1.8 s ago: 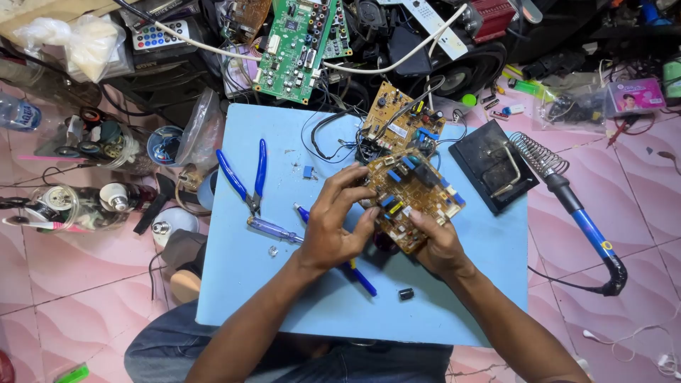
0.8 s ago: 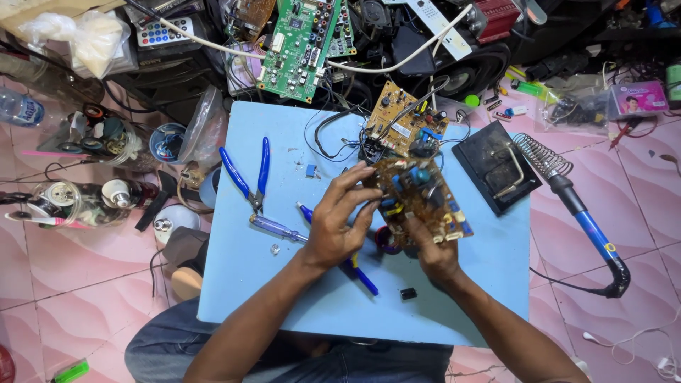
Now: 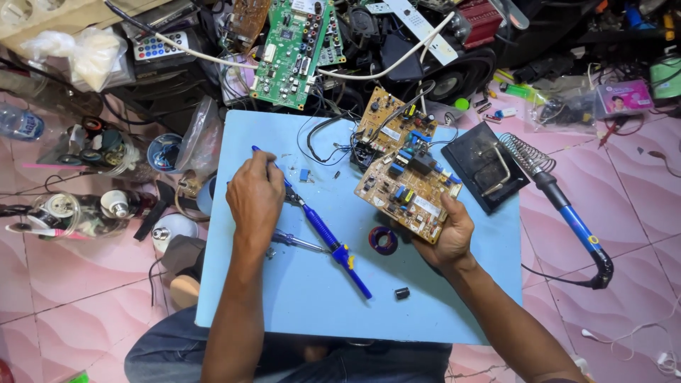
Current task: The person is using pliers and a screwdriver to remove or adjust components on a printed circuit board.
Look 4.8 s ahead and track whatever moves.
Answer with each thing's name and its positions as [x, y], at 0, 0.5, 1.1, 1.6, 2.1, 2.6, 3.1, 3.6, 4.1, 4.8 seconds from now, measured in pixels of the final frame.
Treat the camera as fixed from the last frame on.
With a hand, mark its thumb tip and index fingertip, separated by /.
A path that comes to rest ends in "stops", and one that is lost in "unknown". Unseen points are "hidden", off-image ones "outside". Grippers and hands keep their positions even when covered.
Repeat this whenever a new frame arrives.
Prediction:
brown circuit board with blue and yellow components: [409, 194] [409, 187] [393, 185] [392, 185] [374, 193] [379, 213] [394, 199] [389, 236] [395, 251] [403, 215]
blue-handled cutting pliers: [276, 180] [274, 185] [295, 184] [328, 193] [312, 193] [329, 208] [315, 181] [325, 194] [352, 192] [313, 188]
left hand: [268, 166]/[272, 162] [276, 208]/[271, 188] [329, 182]/[311, 186] [349, 194]/[341, 215] [334, 194]/[330, 212] [348, 211]/[343, 227] [322, 182]/[334, 195] [325, 199]/[327, 215] [350, 190]/[349, 203] [321, 172]/[327, 178]
right hand: [447, 196]/[424, 173] [443, 217]/[413, 175] [413, 223]/[403, 191] [402, 218]/[408, 177] [379, 231]/[413, 167] [360, 267]/[405, 168] [376, 242]/[436, 160] [386, 292]/[392, 184] [444, 297]/[363, 214] [403, 274]/[406, 167]

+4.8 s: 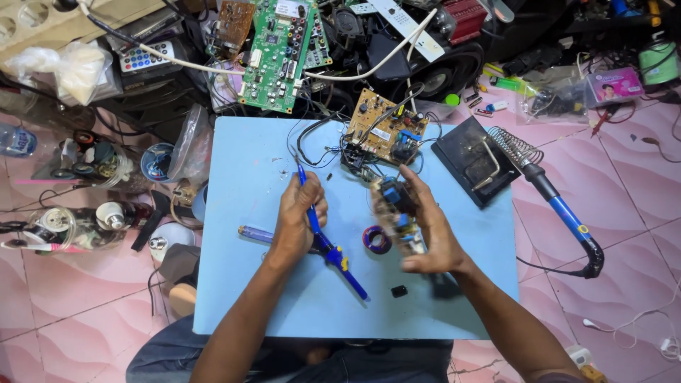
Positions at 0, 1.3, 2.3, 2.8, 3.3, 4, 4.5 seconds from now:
brown circuit board with blue and yellow components: [397, 215] [393, 194] [390, 206] [386, 207] [385, 211] stops
blue-handled cutting pliers: [305, 191] [337, 197] [336, 210] [341, 217] [346, 220] [347, 224] [350, 227]
left hand: [313, 175]/[320, 181] [333, 212]/[341, 173] [329, 222]/[342, 190] [329, 226]/[343, 196] [327, 221]/[341, 202] [326, 223]/[339, 206] [334, 215]/[344, 207]
right hand: [400, 274]/[398, 166] [375, 229]/[432, 156] [383, 243]/[413, 159] [380, 245]/[409, 162] [380, 244]/[401, 166] [382, 245]/[394, 168] [384, 247]/[389, 174]

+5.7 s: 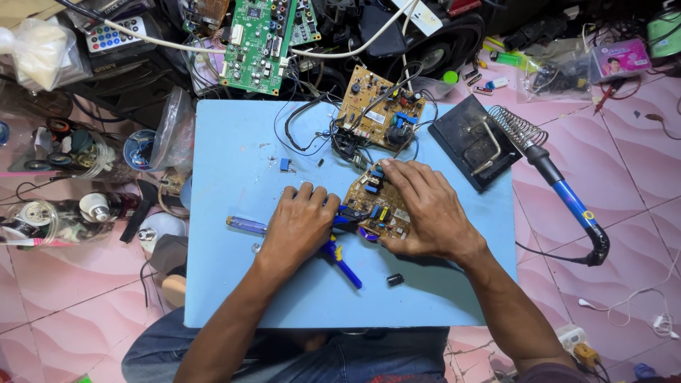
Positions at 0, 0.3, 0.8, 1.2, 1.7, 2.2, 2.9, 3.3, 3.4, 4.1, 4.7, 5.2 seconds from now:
blue-handled cutting pliers: [342, 217] [341, 215] [338, 216] [333, 208] [329, 195] [328, 205] [332, 198] [324, 188] [325, 188] [326, 199] stops
left hand: [322, 210]/[329, 200] [321, 207]/[323, 201] [319, 209]/[324, 200] [324, 208]/[325, 193] [320, 187]/[330, 168] [326, 201]/[335, 185] [344, 210]/[346, 181] [343, 202]/[344, 179] [345, 203]/[346, 180] [318, 201]/[334, 175] [328, 197]/[343, 188] [336, 197]/[343, 190]
right hand: [381, 237]/[382, 158] [379, 237]/[381, 159] [380, 237]/[380, 158] [378, 236]/[382, 160] [372, 237]/[379, 164] [381, 256]/[374, 170] [376, 244]/[377, 165] [381, 245]/[381, 159] [380, 248]/[381, 158] [388, 240]/[373, 168] [381, 246]/[372, 168] [383, 245]/[374, 168]

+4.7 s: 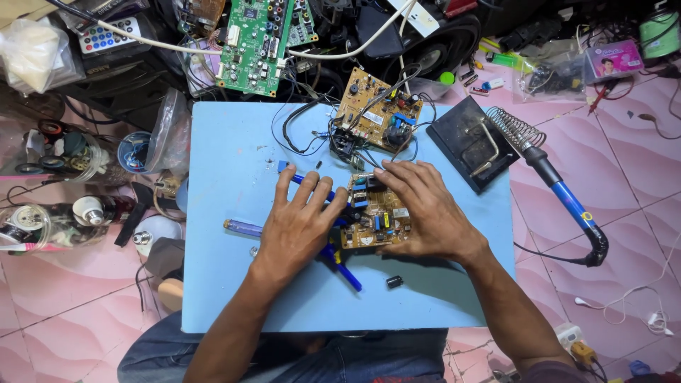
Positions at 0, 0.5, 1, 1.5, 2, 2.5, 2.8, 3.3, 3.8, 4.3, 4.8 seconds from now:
brown circuit board with blue and yellow components: [377, 211] [376, 210] [378, 203] [379, 188] [380, 186] [378, 188] [380, 188] [381, 187] [382, 188] [383, 191] [380, 193]
left hand: [326, 199]/[342, 190] [335, 199]/[342, 192] [329, 208]/[341, 186] [353, 216]/[353, 202] [356, 216]/[364, 205] [346, 209]/[353, 200] [356, 214]/[362, 204] [346, 207]/[356, 201] [330, 199]/[348, 198] [323, 199]/[344, 195] [322, 211]/[326, 166]
right hand: [380, 248]/[372, 169] [383, 247]/[373, 170] [379, 242]/[379, 162] [372, 215]/[395, 159] [371, 216]/[393, 159] [367, 216]/[395, 157] [371, 216]/[396, 156] [369, 219]/[393, 157] [376, 218]/[392, 156] [370, 223]/[395, 154] [370, 235]/[399, 151]

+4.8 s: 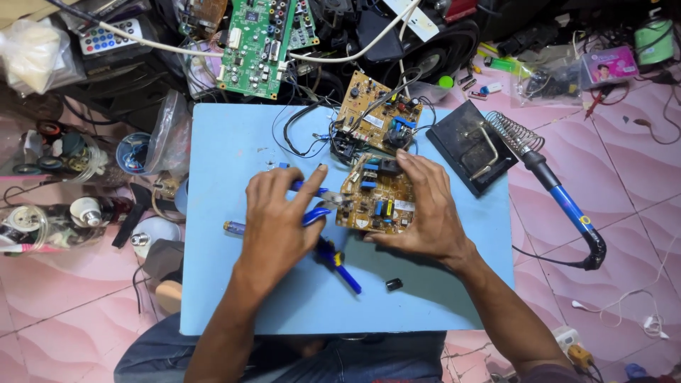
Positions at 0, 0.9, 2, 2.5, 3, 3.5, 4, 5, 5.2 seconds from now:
brown circuit board with blue and yellow components: [378, 195] [392, 183] [390, 177] [386, 181] [379, 190] [378, 193] [375, 197] stops
blue-handled cutting pliers: [315, 201] [295, 180] [348, 200] [358, 210] [361, 219] [362, 220] [358, 226] [346, 217] [344, 216]
left hand: [320, 212]/[325, 168] [317, 197]/[318, 163] [339, 212]/[342, 178] [351, 224]/[339, 193] [351, 245]/[340, 203] [363, 241]/[341, 207] [340, 238]/[330, 214] [352, 224]/[320, 210] [353, 223]/[319, 209]
right hand: [368, 236]/[396, 153] [370, 229]/[420, 145] [369, 208]/[419, 149] [364, 215]/[420, 157] [360, 222]/[411, 162] [357, 218]/[408, 163] [353, 227]/[402, 170] [352, 231]/[353, 193] [351, 232]/[353, 191]

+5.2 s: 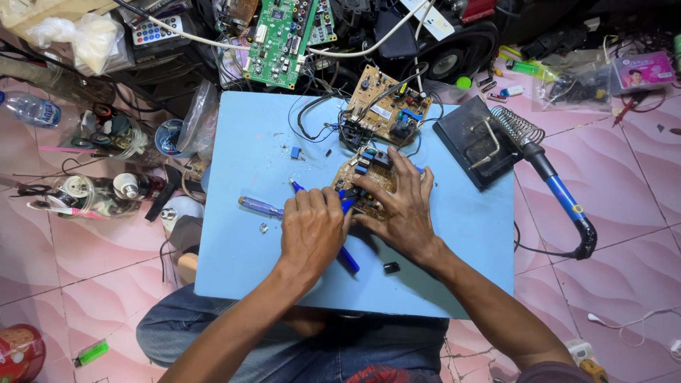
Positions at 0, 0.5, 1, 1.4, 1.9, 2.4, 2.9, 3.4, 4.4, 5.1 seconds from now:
brown circuit board with blue and yellow components: [370, 184] [370, 185] [365, 185] [365, 186] [369, 186] [377, 187] [381, 179] [368, 191] [371, 198] [360, 196]
blue-handled cutting pliers: [345, 201] [344, 200] [321, 207] [299, 170] [307, 168] [306, 167] [310, 169] [310, 170] [319, 185] [307, 179]
left hand: [352, 208]/[321, 193] [352, 206]/[320, 194] [335, 218]/[311, 194] [307, 186]/[296, 154] [309, 184]/[305, 155] [320, 179]/[310, 156] [317, 186]/[311, 156] [313, 181]/[309, 152] [338, 202]/[348, 164] [329, 204]/[346, 163]
right hand: [350, 216]/[354, 178] [348, 217]/[354, 176] [346, 220]/[367, 163] [348, 221]/[379, 159] [354, 228]/[379, 174] [406, 207]/[374, 159] [394, 223]/[383, 161] [367, 227]/[381, 154] [382, 243]/[381, 159] [358, 229]/[388, 183]

